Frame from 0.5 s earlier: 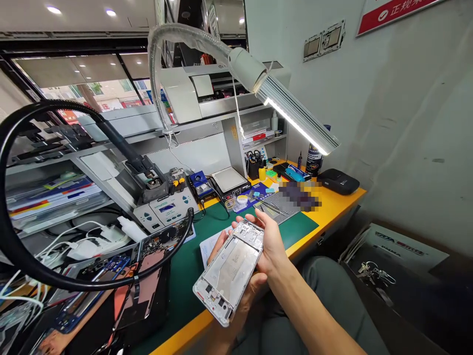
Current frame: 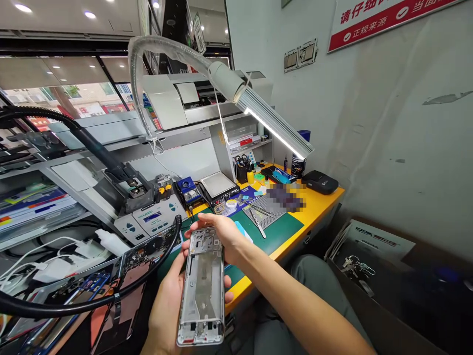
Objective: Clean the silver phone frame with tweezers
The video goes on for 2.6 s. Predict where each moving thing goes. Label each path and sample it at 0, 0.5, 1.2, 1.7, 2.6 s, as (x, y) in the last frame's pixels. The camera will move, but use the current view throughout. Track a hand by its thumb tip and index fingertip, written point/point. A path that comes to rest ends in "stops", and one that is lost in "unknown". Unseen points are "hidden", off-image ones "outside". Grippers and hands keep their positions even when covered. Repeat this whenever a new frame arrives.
silver phone frame: (203, 286) (203, 229) (210, 229) (219, 233) (213, 229)
metal tweezers: (257, 223) (257, 223) (244, 217) (236, 220) (201, 188)
left hand: (196, 253)/(218, 257) (189, 209)/(214, 208) (194, 211)/(215, 207) (201, 214)/(227, 213) (193, 215)/(219, 209)
right hand: (193, 214)/(186, 223) (252, 197)/(254, 196) (251, 218)/(254, 214) (250, 204)/(248, 210) (216, 193)/(211, 193)

